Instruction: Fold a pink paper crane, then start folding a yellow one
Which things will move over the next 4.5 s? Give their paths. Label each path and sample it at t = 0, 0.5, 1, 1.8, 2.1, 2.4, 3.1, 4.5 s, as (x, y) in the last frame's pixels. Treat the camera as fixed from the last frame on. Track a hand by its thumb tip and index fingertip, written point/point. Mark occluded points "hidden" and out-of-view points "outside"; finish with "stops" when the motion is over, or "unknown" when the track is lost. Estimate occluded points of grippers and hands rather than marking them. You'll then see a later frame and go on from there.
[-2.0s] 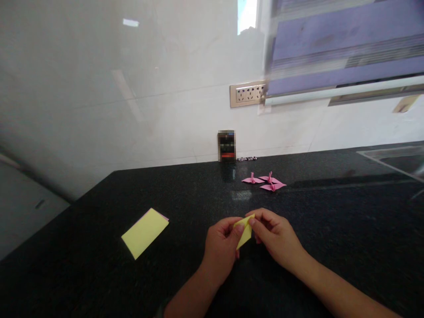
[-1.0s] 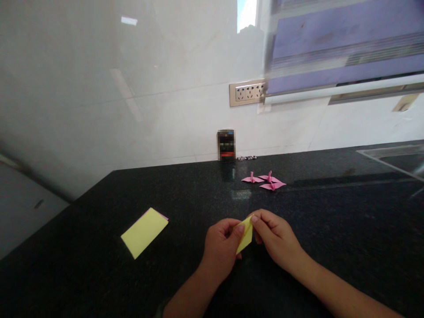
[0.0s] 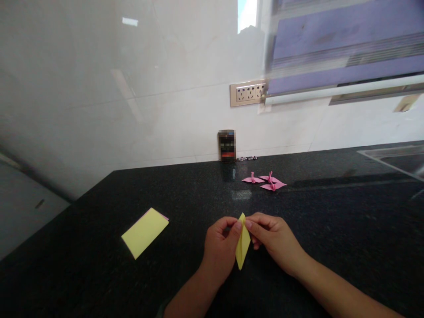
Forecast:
left hand: (242, 223)/(244, 228) (242, 224)/(245, 231) (243, 224)/(248, 233) (244, 224)/(253, 233) (243, 226)/(253, 234) (245, 223)/(252, 232) (244, 222)/(255, 232) (254, 236)/(253, 232)

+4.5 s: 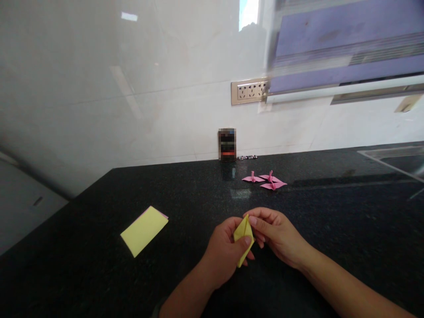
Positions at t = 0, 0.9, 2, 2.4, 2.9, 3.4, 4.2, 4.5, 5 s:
folded yellow origami paper: (243, 234) (243, 233) (247, 225) (249, 225) (243, 239) (245, 240) (243, 231) stops
left hand: (255, 235)/(253, 231) (250, 231)/(252, 233) (245, 230)/(252, 236) (245, 231)/(255, 232) (245, 223)/(248, 235) (247, 225)/(250, 238) (251, 229)/(251, 240) stops
right hand: (250, 219)/(244, 220) (248, 222)/(246, 225) (251, 224)/(249, 228) (254, 222)/(252, 229) (249, 221)/(241, 219) (249, 222)/(242, 223) stops

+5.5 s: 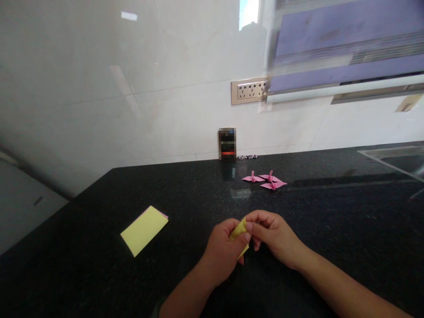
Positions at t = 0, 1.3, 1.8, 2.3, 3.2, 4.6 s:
folded yellow origami paper: (240, 231) (241, 231) (241, 232) (242, 242) (242, 245) (243, 248)
left hand: (252, 233)/(249, 239) (252, 232)/(250, 240) (251, 233)/(250, 243) (243, 223)/(247, 237) (244, 225)/(246, 233) (245, 229)/(247, 239)

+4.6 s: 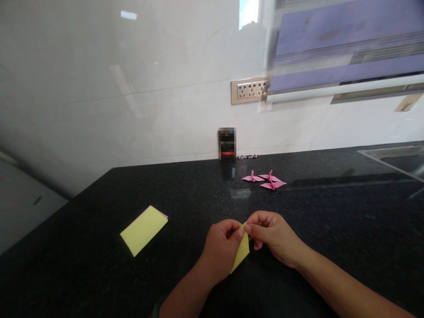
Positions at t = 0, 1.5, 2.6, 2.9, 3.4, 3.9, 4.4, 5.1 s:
folded yellow origami paper: (242, 247) (243, 248) (247, 223) (251, 230) (251, 221) (247, 217) (247, 216) (243, 222)
left hand: (244, 229)/(247, 238) (247, 227)/(246, 232) (252, 229)/(255, 232) (254, 234)/(259, 240) (249, 228)/(250, 236) (245, 225)/(246, 231) (235, 214)/(245, 224) (251, 229)/(256, 221)
right hand: (246, 227)/(247, 230) (246, 222)/(247, 230) (247, 224)/(249, 225) (250, 218)/(251, 229) (254, 210)/(253, 223) (272, 197)/(261, 200) (262, 225)/(249, 221) (254, 226)/(244, 211)

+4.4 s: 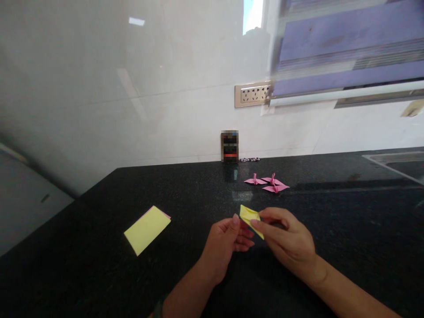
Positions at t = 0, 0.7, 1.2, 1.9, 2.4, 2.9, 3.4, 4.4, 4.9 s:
folded yellow origami paper: (250, 218) (246, 224) (246, 223) (247, 225) stops
left hand: (238, 216)/(248, 226) (254, 231)/(259, 224) (247, 228)/(253, 223) (242, 219)/(252, 226) (241, 217)/(251, 226) (241, 217)/(250, 226) (241, 217)/(250, 226) (249, 228)/(252, 230) (245, 221)/(252, 229)
right hand: (264, 228)/(252, 223) (256, 228)/(247, 213) (257, 227)/(249, 213) (255, 219)/(250, 223) (255, 221)/(248, 225) (254, 220)/(248, 226) (255, 220)/(248, 226) (257, 217)/(254, 228) (259, 221)/(255, 227)

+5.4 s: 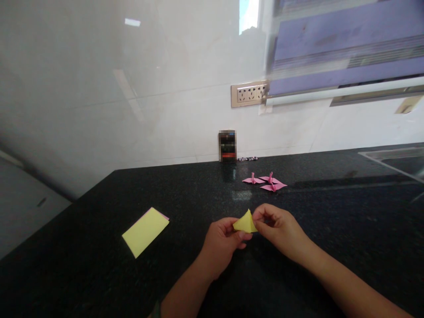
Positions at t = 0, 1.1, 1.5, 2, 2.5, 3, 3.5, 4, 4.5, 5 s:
folded yellow origami paper: (246, 223) (244, 219) (242, 221) (245, 221) (244, 221) (244, 221) (244, 220) (245, 221) (242, 219) (249, 231)
left hand: (248, 232)/(249, 225) (247, 224)/(253, 235) (243, 222)/(248, 226) (243, 224)/(253, 232) (242, 222)/(251, 224) (241, 222)/(248, 219) (235, 216)/(246, 222) (234, 215)/(247, 221) (233, 213)/(245, 220) (244, 222)/(252, 230)
right hand: (255, 222)/(254, 222) (249, 229)/(240, 230) (251, 234)/(236, 226) (250, 223)/(242, 228) (250, 227)/(240, 232) (248, 230)/(244, 238) (249, 230)/(236, 229) (251, 239)/(240, 233) (250, 238)/(250, 236) (250, 221)/(250, 232)

